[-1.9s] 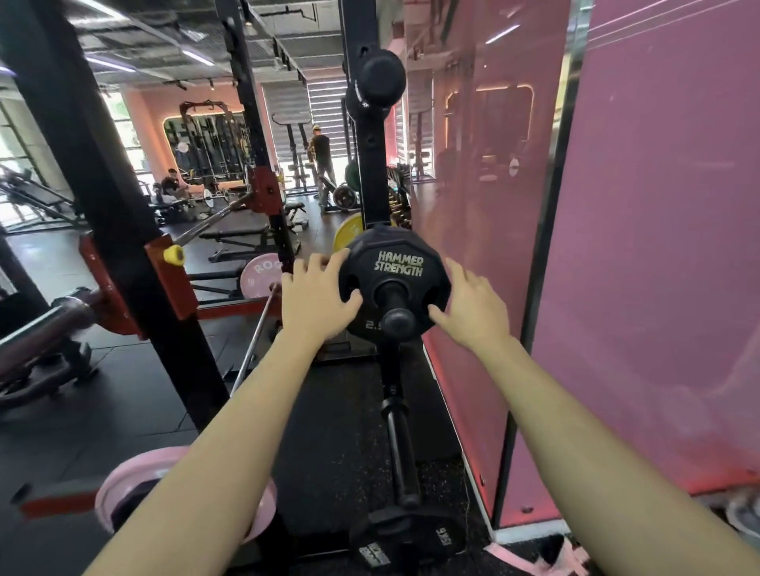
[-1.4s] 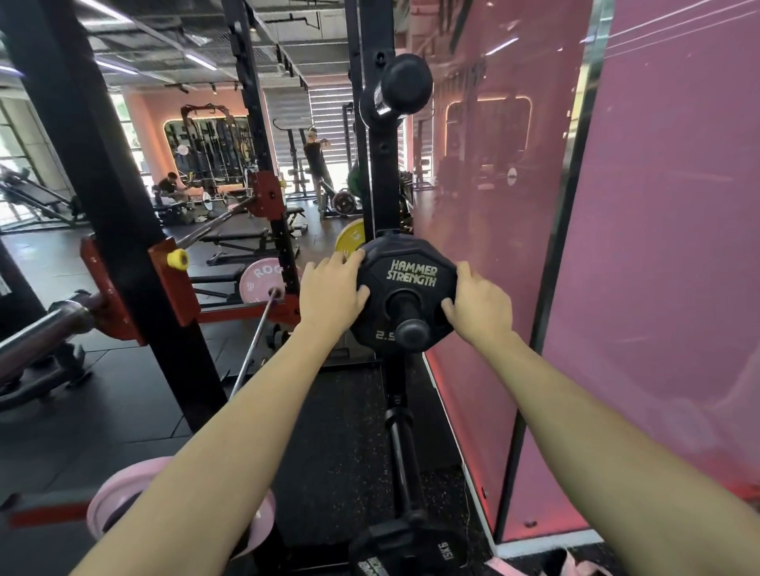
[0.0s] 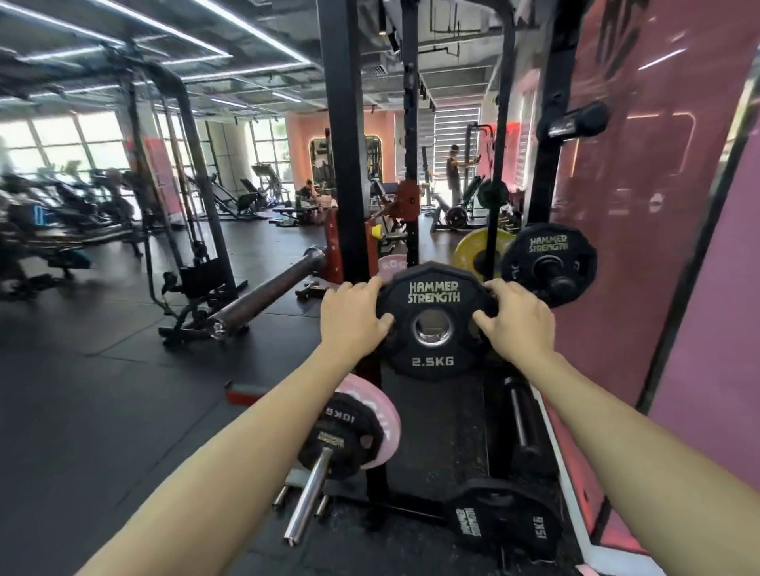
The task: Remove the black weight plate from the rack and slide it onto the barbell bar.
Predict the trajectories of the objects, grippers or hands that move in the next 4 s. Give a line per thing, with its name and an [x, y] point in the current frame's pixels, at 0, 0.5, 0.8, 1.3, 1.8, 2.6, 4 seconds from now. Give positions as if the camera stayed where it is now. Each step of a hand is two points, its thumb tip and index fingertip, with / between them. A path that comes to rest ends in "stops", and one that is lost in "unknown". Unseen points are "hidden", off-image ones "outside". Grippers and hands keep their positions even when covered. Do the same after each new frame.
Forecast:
black 2.5 kg weight plate: [433, 323] [238, 369] [209, 347] [216, 328] [216, 324] [231, 311] [311, 256]
left hand: [389, 312]/[379, 288] [179, 364]/[169, 341] [156, 347]/[149, 326] [170, 327]/[167, 305] [178, 317]/[172, 295] [209, 300]/[189, 288] [292, 245]/[280, 241]
right hand: [477, 311]/[487, 286] [273, 350]/[285, 324] [241, 328]/[251, 306] [246, 316]/[256, 295] [244, 315]/[258, 291] [246, 296]/[274, 275] [322, 247]/[348, 240]

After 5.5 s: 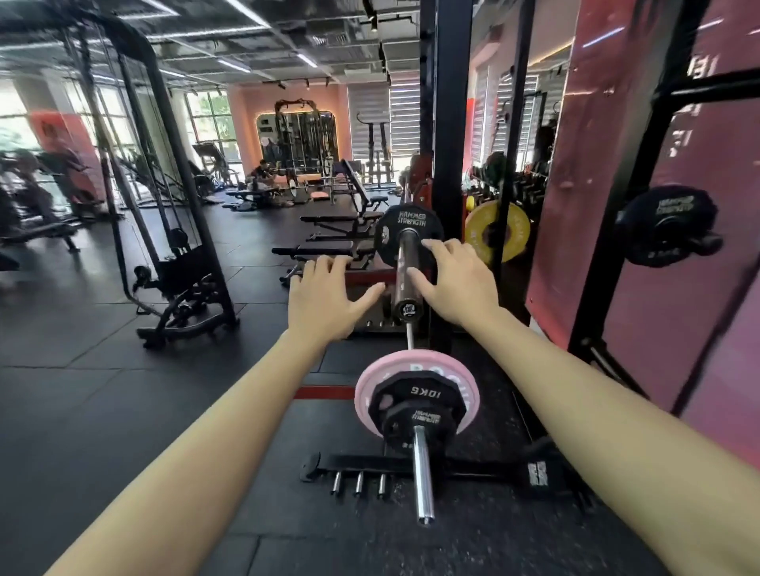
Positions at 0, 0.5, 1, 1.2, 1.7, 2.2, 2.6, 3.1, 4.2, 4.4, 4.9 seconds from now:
black 2.5 kg weight plate: [666, 226] [666, 226] [666, 226] [666, 226] [666, 226] [666, 226] [656, 231] [659, 233] outside [754, 317] [583, 336]
left hand: [379, 283]/[347, 262] [486, 295]/[450, 265] outside outside [729, 248]/[692, 228] [651, 228]/[623, 214] [636, 232]/[610, 220] [636, 231]/[615, 231] [713, 283]/[689, 278] [696, 305]/[672, 297] [535, 332]/[518, 328]
right hand: [414, 268]/[430, 242] [529, 284]/[547, 251] outside outside outside [733, 228]/[741, 211] [704, 225]/[710, 209] [710, 221]/[718, 214] outside outside [648, 325]/[651, 290]

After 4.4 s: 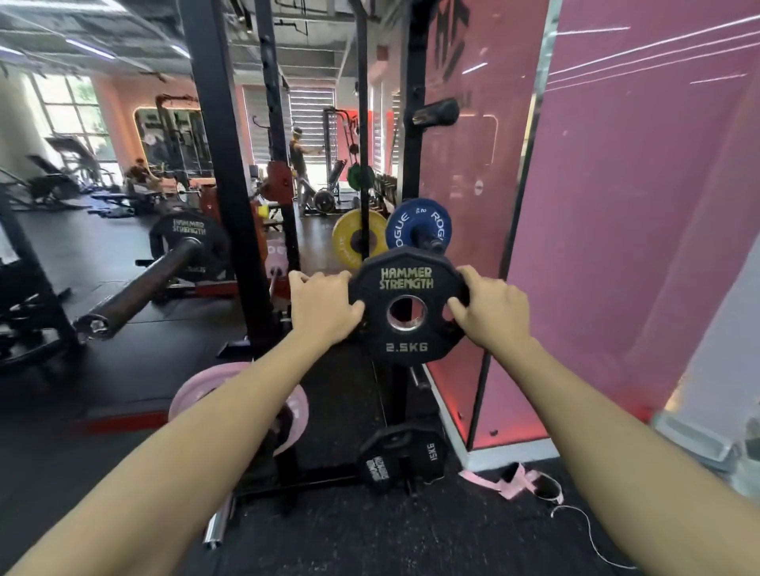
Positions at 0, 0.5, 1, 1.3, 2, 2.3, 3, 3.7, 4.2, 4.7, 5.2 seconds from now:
black 2.5 kg weight plate: [406, 308] [248, 337] [99, 344] [99, 329] [125, 312] [111, 310] [134, 307] [177, 262] [196, 248] [189, 247] [188, 248]
left hand: [353, 300]/[340, 294] [182, 337]/[164, 335] [11, 345]/outside [23, 331]/[2, 331] [63, 311]/[48, 302] [47, 314]/[18, 295] [80, 301]/[56, 294] [143, 261]/[117, 250] [159, 228]/[141, 216] [152, 242]/[132, 231] [126, 280]/[107, 267]
right hand: [450, 298]/[456, 275] [291, 322]/[296, 290] [135, 319]/[143, 288] [130, 308]/[138, 280] [142, 292]/[154, 264] [128, 290]/[155, 258] [129, 291]/[172, 265] [178, 250]/[209, 233] [201, 243]/[235, 225] [195, 239]/[221, 224] [185, 271]/[208, 255]

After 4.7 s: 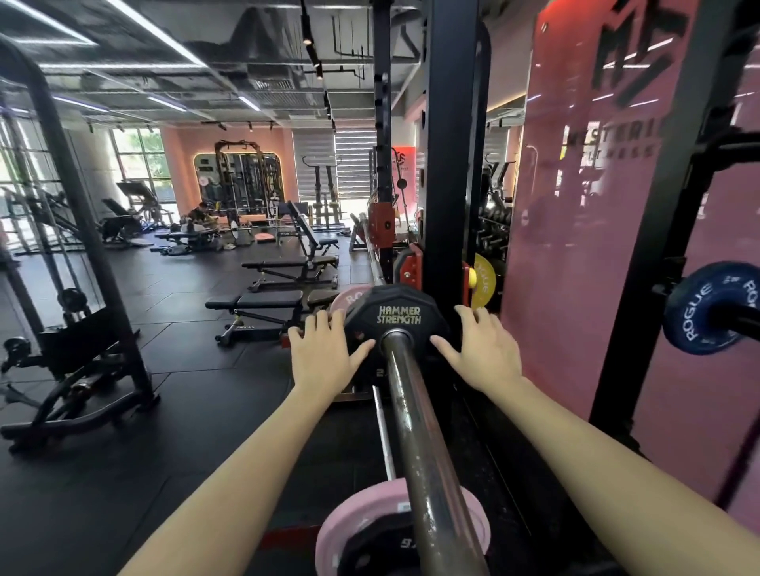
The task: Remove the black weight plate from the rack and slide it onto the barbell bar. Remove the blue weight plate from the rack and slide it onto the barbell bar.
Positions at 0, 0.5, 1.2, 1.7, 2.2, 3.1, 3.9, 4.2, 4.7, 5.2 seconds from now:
left hand: [369, 337]/[332, 319] [381, 419]/[337, 390] outside outside unknown
right hand: [435, 334]/[461, 308] [471, 404]/[486, 370] outside outside unknown

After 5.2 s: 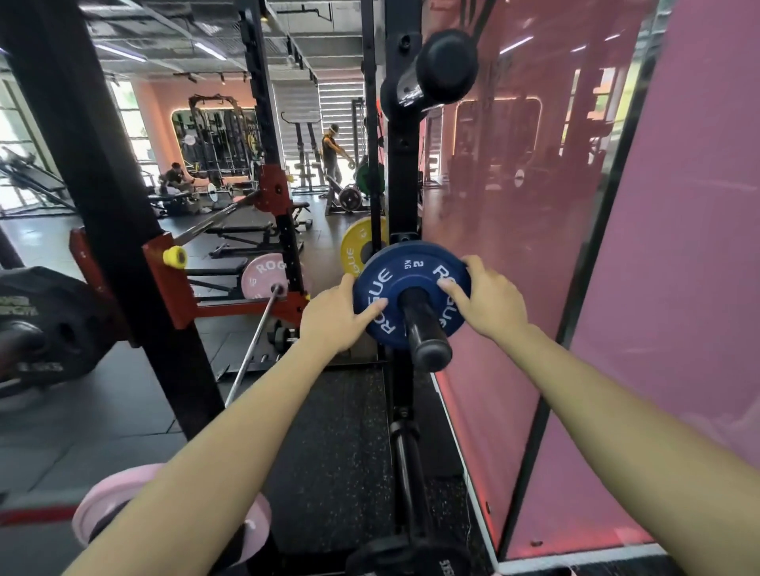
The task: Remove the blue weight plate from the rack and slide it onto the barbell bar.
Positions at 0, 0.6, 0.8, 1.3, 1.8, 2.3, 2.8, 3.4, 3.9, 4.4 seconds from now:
blue Rogue weight plate: [412, 296] [428, 342] [434, 373] [409, 545] outside hidden outside outside outside outside
left hand: [385, 299]/[354, 291] [392, 333]/[353, 324] [392, 365]/[348, 344] [325, 550]/[274, 467] outside unknown
right hand: [443, 278]/[463, 267] [472, 319]/[496, 307] [490, 358]/[522, 349] outside/[564, 544] outside unknown

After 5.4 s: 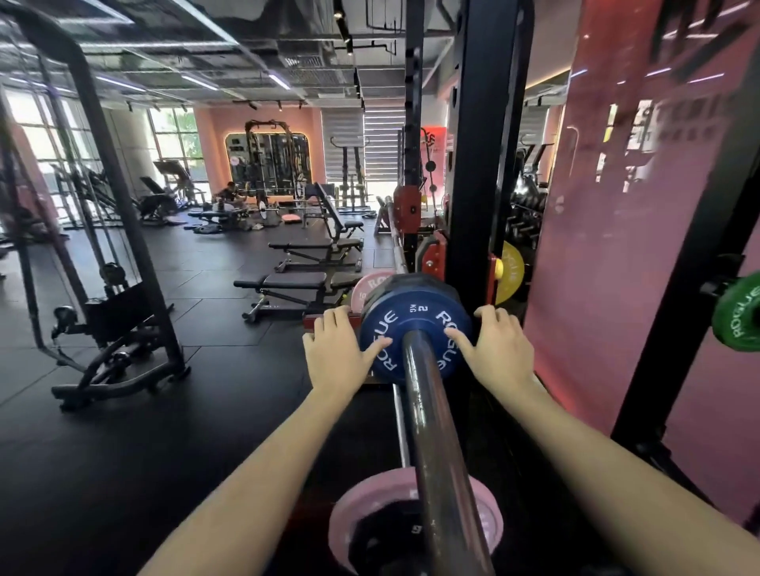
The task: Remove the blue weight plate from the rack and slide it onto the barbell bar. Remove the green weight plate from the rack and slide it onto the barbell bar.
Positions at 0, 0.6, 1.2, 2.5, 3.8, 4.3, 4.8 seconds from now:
left hand: [388, 337]/[343, 314] [380, 408]/[339, 388] outside/[349, 534] unknown
right hand: [449, 329]/[481, 317] [479, 384]/[496, 364] [498, 558]/[525, 508] unknown

